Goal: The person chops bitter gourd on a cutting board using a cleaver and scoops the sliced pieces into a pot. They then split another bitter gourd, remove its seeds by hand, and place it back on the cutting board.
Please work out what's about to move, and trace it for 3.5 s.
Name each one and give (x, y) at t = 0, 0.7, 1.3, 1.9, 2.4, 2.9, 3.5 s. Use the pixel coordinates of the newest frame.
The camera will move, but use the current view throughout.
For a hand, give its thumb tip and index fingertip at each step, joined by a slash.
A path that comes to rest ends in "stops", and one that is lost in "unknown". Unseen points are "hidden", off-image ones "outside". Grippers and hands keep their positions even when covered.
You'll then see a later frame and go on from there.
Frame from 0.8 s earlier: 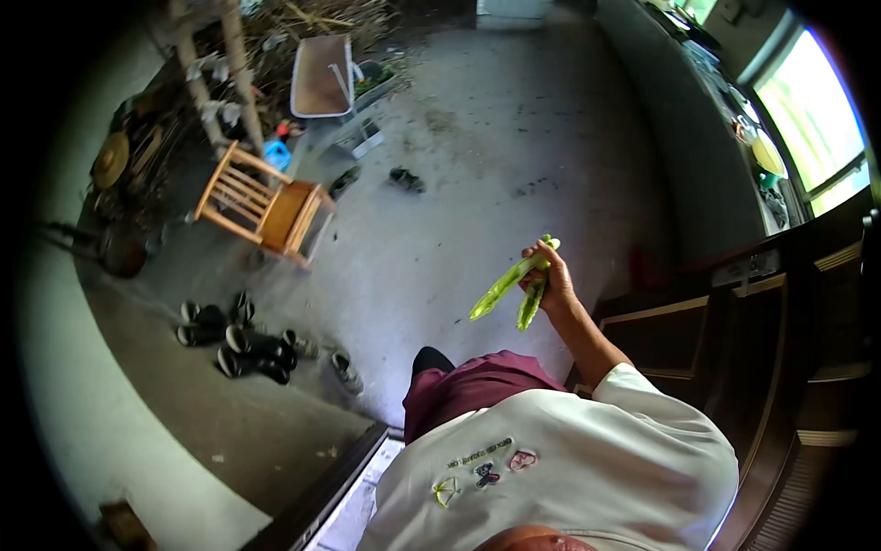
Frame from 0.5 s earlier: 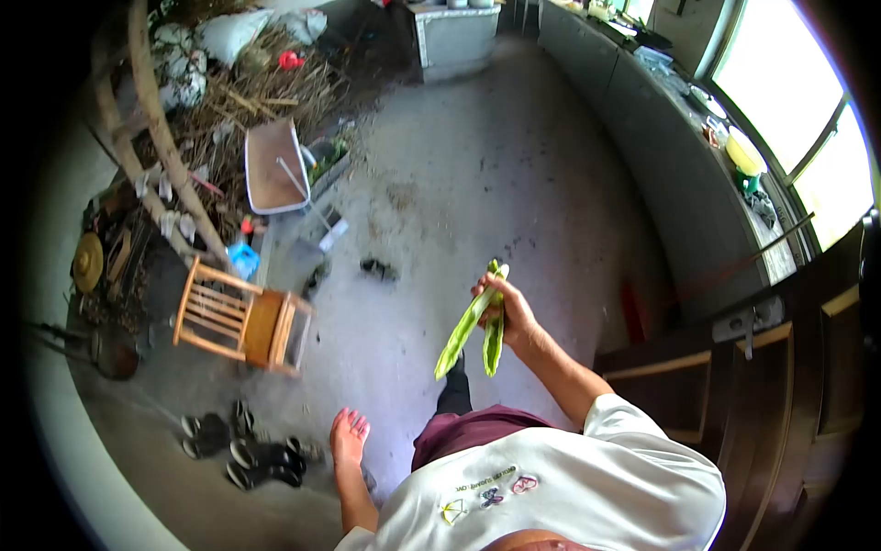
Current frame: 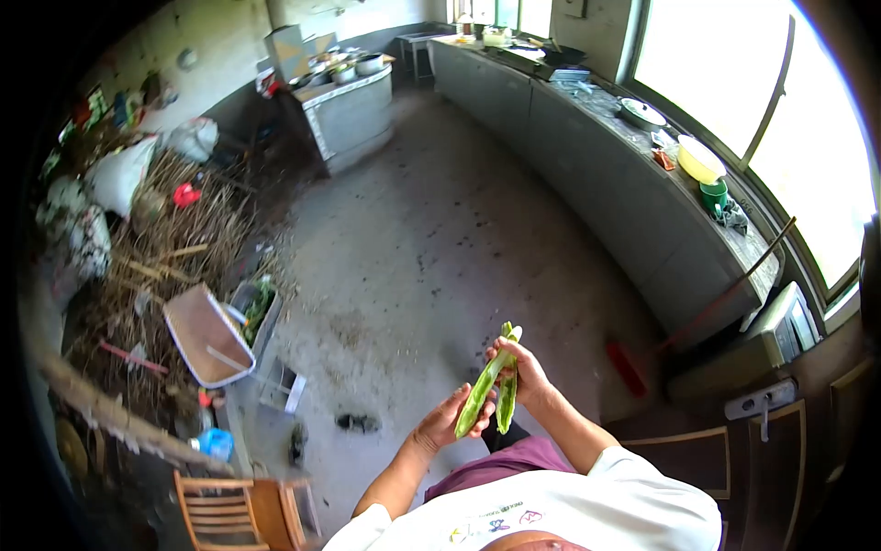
bitter gourd half: (483, 384) (393, 186) (408, 112) (411, 71) (414, 55) (386, 60) (369, 66)
bitter gourd half: (507, 387) (424, 177) (421, 115) (415, 70) (419, 53) (389, 60) (374, 66)
left hand: (461, 378)/(493, 394) (397, 188)/(399, 192) (408, 109)/(413, 117) (410, 68)/(417, 74) (416, 53)/(419, 57) (393, 60)/(389, 63) (374, 66)/(369, 67)
right hand: (499, 336)/(495, 342) (430, 154)/(417, 164) (430, 99)/(417, 105) (419, 62)/(410, 68) (435, 52)/(428, 55) (435, 52)/(433, 52) (405, 50)/(403, 51)

